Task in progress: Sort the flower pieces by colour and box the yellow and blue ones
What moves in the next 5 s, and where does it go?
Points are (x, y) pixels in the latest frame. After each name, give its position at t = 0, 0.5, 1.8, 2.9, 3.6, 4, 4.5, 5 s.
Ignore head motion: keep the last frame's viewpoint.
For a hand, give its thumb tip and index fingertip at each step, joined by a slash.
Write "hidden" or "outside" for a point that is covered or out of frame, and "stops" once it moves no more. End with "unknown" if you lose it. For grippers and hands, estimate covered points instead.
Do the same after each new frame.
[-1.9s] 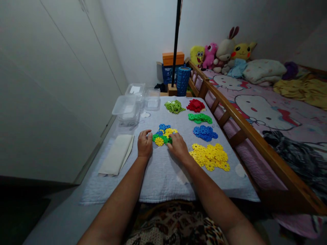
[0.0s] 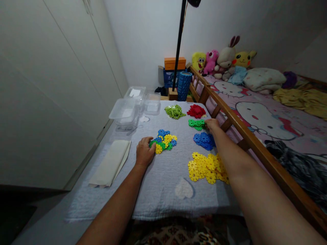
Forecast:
yellow flower piece: (159, 149) (159, 149) (197, 145) (223, 159) hidden hidden hidden hidden
left hand: (154, 143)/(154, 139) (154, 143)/(154, 140) (161, 149)/(157, 141) (159, 147)/(156, 141) (150, 143)/(152, 140) (155, 146)/(155, 141) stops
right hand: (204, 122)/(204, 121) (200, 122)/(200, 120) (197, 143)/(198, 143) (223, 163)/(222, 160) (176, 152)/(174, 149) (167, 149)/(165, 143) (165, 148)/(165, 142) (168, 146)/(170, 144)

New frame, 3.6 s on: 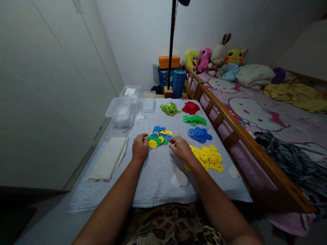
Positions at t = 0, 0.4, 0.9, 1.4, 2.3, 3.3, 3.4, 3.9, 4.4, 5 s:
yellow flower piece: hidden (162, 139) (162, 139) (164, 138) (195, 150) hidden hidden hidden hidden hidden
yellow flower piece: (153, 144) (153, 144) (153, 144) (153, 144) (153, 144) (153, 144) (153, 144) (152, 144) (181, 145) (198, 151)
right hand: (171, 145)/(169, 143) (163, 144)/(161, 138) (161, 143)/(161, 137) (164, 141)/(165, 139) (198, 150)/(197, 150) (174, 147)/(172, 146) (164, 149)/(162, 146) (156, 147)/(156, 143) (183, 144)/(182, 143) (201, 152)/(200, 152)

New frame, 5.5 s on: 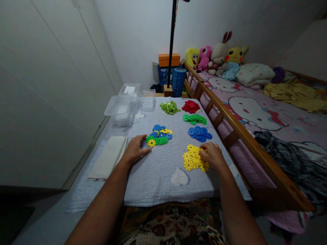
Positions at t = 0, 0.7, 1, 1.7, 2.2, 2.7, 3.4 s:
green flower piece: hidden (160, 140) (162, 139) (183, 125) (203, 119) (198, 118) hidden
left hand: (150, 149)/(147, 137) (151, 147)/(149, 139) (151, 146)/(148, 138) (152, 144)/(151, 138) (151, 143)/(149, 138) (151, 143)/(150, 138) (148, 142)/(149, 137)
right hand: (201, 151)/(199, 149) (161, 144)/(161, 137) (162, 142)/(162, 137) (185, 125)/(186, 126) (204, 118)/(205, 118) (199, 117)/(199, 117) (173, 128)/(173, 129)

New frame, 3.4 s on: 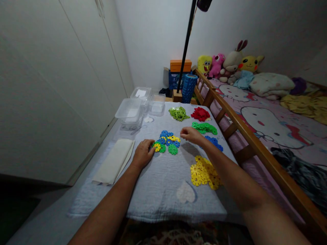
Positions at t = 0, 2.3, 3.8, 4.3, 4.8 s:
right hand: (181, 136)/(181, 137) (206, 123)/(205, 122) (207, 123)/(207, 123) unknown

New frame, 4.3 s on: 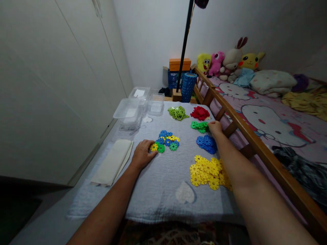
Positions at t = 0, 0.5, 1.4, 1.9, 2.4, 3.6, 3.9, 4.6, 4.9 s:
green flower piece: (173, 146) (173, 146) (194, 126) (206, 125) hidden hidden hidden hidden hidden
blue flower piece: hidden hidden (175, 144) (175, 144) (175, 144) (207, 140) (207, 139) hidden hidden

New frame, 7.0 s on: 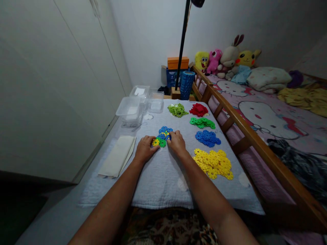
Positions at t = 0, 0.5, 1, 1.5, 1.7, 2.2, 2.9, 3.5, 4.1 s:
blue flower piece: (168, 137) (179, 137) (203, 134) (202, 135) hidden hidden hidden hidden hidden
blue flower piece: (173, 140) (173, 140) (173, 140) (173, 140) (173, 140) (173, 141) (192, 137) (196, 136) hidden
right hand: (169, 140)/(169, 134) (182, 136)/(182, 136) (205, 133)/(206, 133) (206, 134)/(204, 134) (202, 132)/(201, 132) (172, 143)/(173, 139) (195, 135)/(192, 137) (205, 133)/(203, 134) (188, 136)/(187, 135)

